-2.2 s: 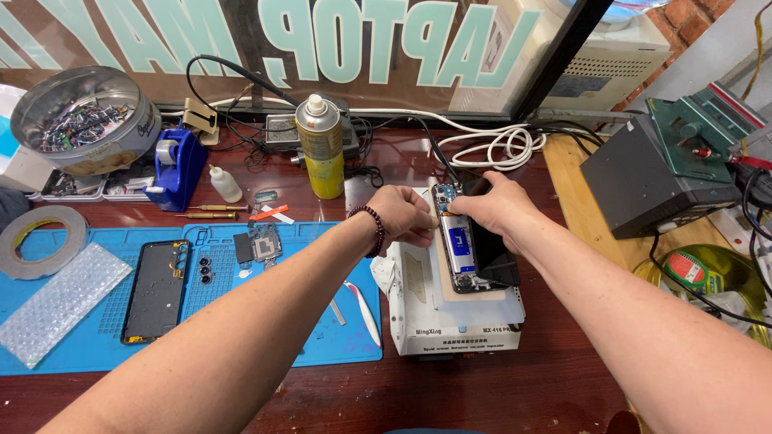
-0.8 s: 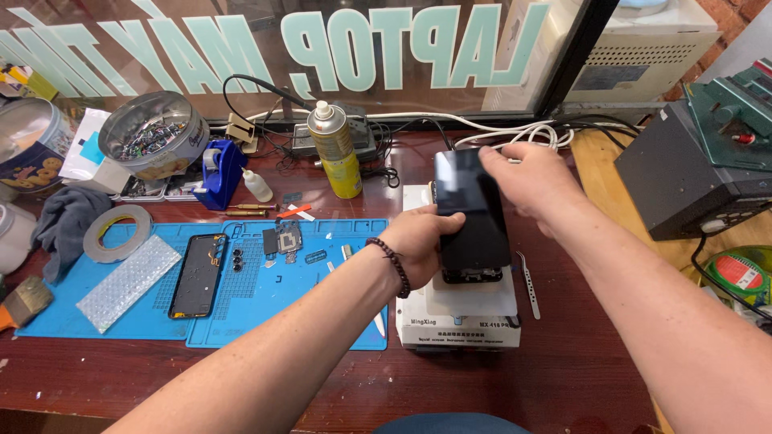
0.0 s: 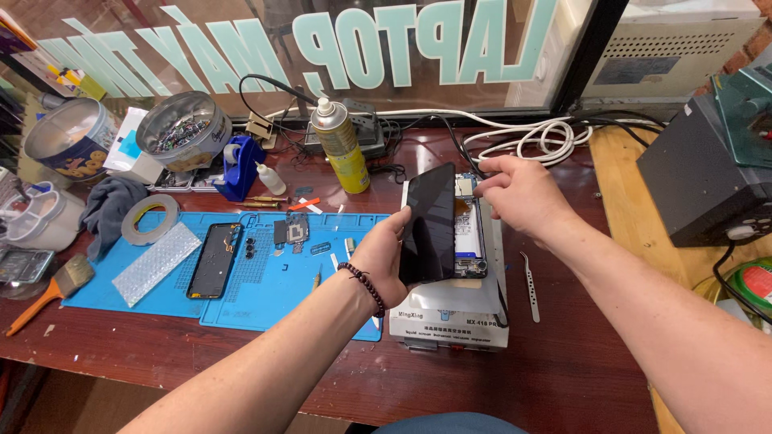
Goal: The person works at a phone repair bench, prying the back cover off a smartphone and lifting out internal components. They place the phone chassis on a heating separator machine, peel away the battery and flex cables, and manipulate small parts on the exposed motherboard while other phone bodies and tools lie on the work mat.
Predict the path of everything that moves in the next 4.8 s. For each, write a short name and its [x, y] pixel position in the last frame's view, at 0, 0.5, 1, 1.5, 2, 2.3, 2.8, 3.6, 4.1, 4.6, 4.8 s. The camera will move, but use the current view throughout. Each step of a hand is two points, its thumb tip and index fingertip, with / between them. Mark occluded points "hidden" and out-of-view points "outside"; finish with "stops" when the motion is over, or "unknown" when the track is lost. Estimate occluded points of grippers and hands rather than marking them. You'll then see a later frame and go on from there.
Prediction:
phone screen assembly with black glass and silver back: [429, 224] [425, 227] [426, 227] [427, 227] [425, 227] [425, 227] [425, 226] [403, 186] [430, 176] [456, 189] [455, 180]
small blue circuit board with black flex cable: hidden hidden hidden hidden hidden hidden hidden [447, 147] [475, 180] [476, 236] [474, 227]
left hand: [410, 207]/[442, 214] [407, 216]/[434, 227] [410, 215]/[435, 229] [412, 216]/[435, 231] [411, 215]/[436, 228] [411, 216]/[434, 229] [410, 214]/[435, 228] [376, 172]/[425, 180] [381, 171]/[390, 168] [418, 157]/[433, 158] [428, 172]/[442, 177]
right hand: [490, 192]/[479, 164] [480, 197]/[466, 167] [477, 198]/[458, 174] [482, 201]/[460, 176] [472, 191]/[453, 165] [472, 193]/[447, 170] [467, 193]/[443, 172] [469, 160]/[455, 144] [482, 202]/[486, 188] [493, 204]/[472, 202] [495, 193]/[476, 183]

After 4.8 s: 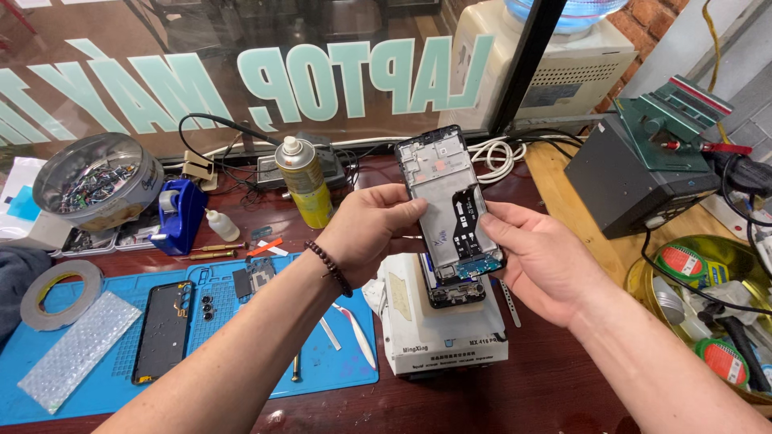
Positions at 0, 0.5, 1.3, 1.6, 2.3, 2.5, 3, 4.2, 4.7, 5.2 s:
phone screen assembly with black glass and silver back: [448, 205] [437, 205] [411, 187] [411, 184] [423, 181] [417, 183] [413, 186] [412, 186] [434, 209] [435, 212]
small blue circuit board with black flex cable: [472, 246] [458, 242] [440, 222] [444, 219] [449, 216] [447, 215] [441, 212] [439, 204] [450, 185] [445, 191]
left hand: [422, 200]/[433, 203] [411, 194]/[420, 198] [434, 239]/[433, 207] [447, 241]/[439, 203] [448, 246]/[441, 207] [446, 241]/[439, 206] [436, 227]/[433, 200] [427, 214]/[427, 196] [420, 200]/[434, 206] [422, 203]/[440, 206]
right hand: [488, 213]/[465, 205] [480, 215]/[466, 218] [453, 233]/[451, 205] [459, 227]/[457, 197] [457, 228]/[464, 193] [460, 229]/[464, 189] [463, 218]/[462, 193] [452, 225]/[451, 197] [464, 199]/[461, 193] [456, 207]/[461, 204]

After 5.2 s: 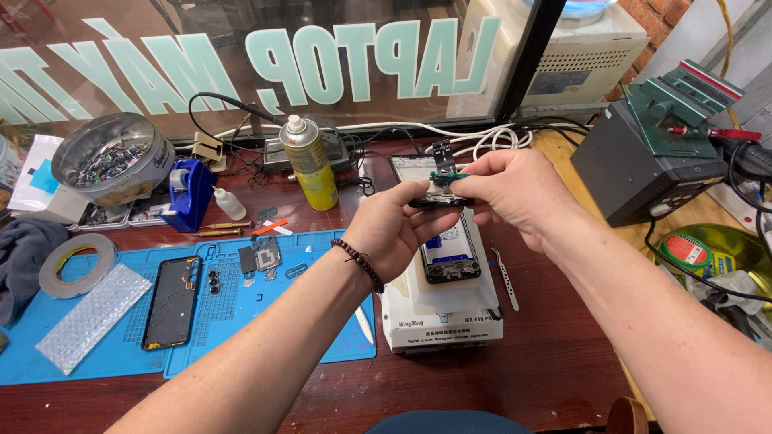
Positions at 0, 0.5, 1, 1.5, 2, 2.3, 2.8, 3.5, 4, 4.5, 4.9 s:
phone screen assembly with black glass and silver back: [427, 182] [429, 191] [420, 170] [383, 169] [176, 279] [107, 289] [114, 285] [105, 297] stops
small blue circuit board with black flex cable: [445, 171] [444, 165] [492, 131] [511, 143] [343, 163] [299, 172] [249, 186] [345, 195] [410, 195] [510, 193] [465, 236]
left hand: [422, 182]/[440, 187] [416, 183]/[435, 187] [419, 195]/[427, 190] [379, 201]/[382, 187] [189, 297]/[184, 282] [108, 303]/[106, 290] [105, 281]/[95, 274] [338, 201]/[340, 197] [407, 205]/[406, 205] [412, 239]/[410, 231] [428, 282]/[420, 269]
right hand: [455, 187]/[460, 185] [455, 176]/[461, 178] [501, 150]/[500, 142] [521, 155]/[522, 152] [359, 167]/[356, 168] [311, 175]/[313, 174] [258, 190]/[263, 190] [370, 213]/[358, 200] [428, 225]/[421, 209] [524, 212]/[519, 204] [477, 257]/[472, 246]

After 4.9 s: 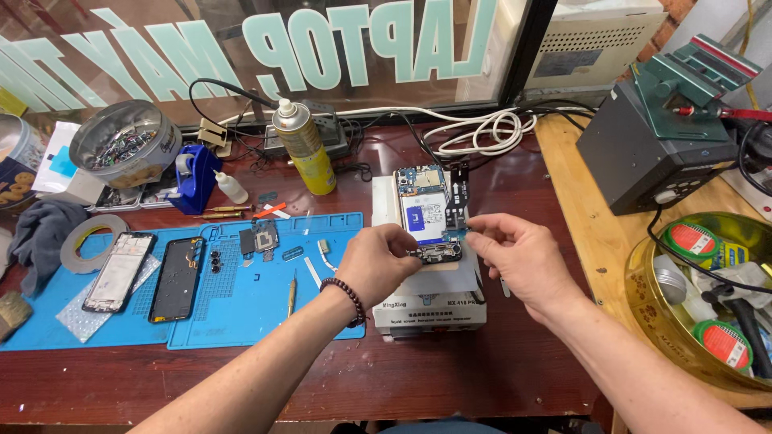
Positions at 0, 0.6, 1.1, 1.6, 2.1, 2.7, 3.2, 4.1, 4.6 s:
small blue circuit board with black flex cable: [457, 218] [435, 240] [438, 238] stops
left hand: [419, 263]/[412, 251] [431, 269]/[417, 254] [433, 266]/[422, 256] [428, 267]/[420, 253] [424, 264]/[422, 257] [433, 257]/[425, 252] [428, 262]/[427, 249] [426, 266]/[432, 255] [424, 267]/[421, 244]
right hand: [469, 239]/[465, 229] [449, 265]/[447, 248] [453, 264]/[454, 255] [453, 262]/[453, 252] [455, 264]/[456, 252] [456, 258]/[458, 247] [455, 255]/[468, 228] [448, 255]/[471, 226] [448, 257]/[466, 229]

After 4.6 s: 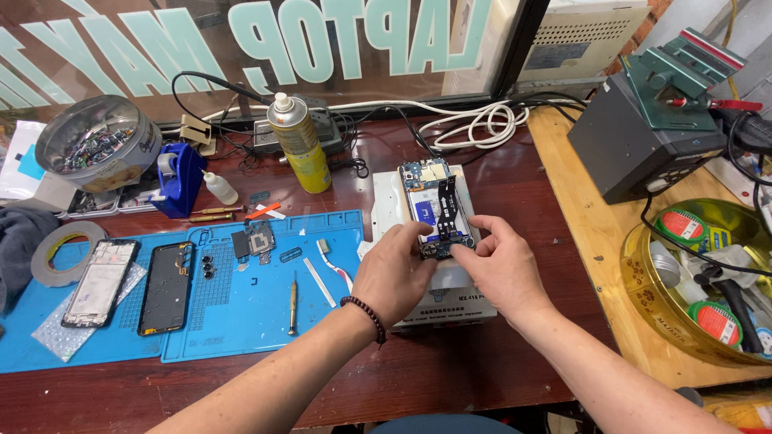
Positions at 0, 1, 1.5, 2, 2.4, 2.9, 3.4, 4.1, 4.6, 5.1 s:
left hand: [432, 262]/[428, 239] [437, 255]/[437, 247] [442, 261]/[444, 253] [446, 261]/[448, 253] [441, 262]/[431, 235] [440, 261]/[439, 256] [442, 257]/[443, 244] stops
right hand: [454, 250]/[469, 222] [465, 260]/[468, 226] [463, 252]/[463, 229] [458, 252]/[464, 230] [453, 248]/[464, 229] [455, 246]/[468, 228] [458, 239]/[467, 228] stops

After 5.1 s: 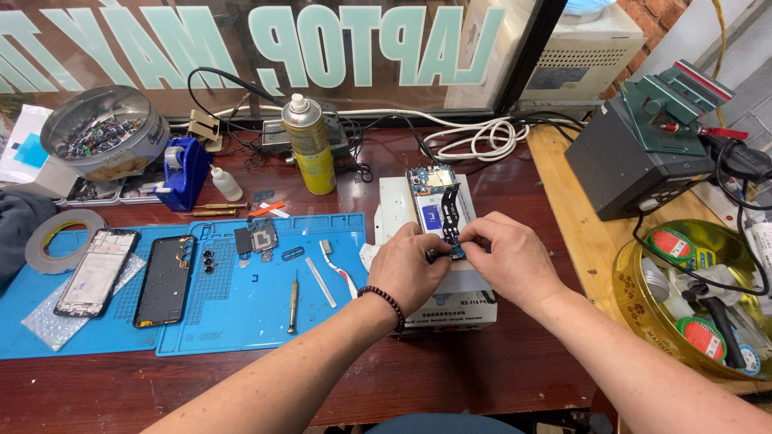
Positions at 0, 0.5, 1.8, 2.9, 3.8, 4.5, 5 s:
left hand: [446, 261]/[447, 253] [446, 261]/[447, 252] [446, 262]/[444, 251] [445, 246]/[423, 244] [439, 245]/[416, 249] [457, 238]/[450, 219] [458, 241]/[446, 216]
right hand: [467, 246]/[466, 243] [473, 251]/[466, 244] [472, 261]/[469, 240] [462, 248]/[474, 218] [456, 248]/[465, 215] [461, 193]/[463, 181] [454, 194]/[459, 184]

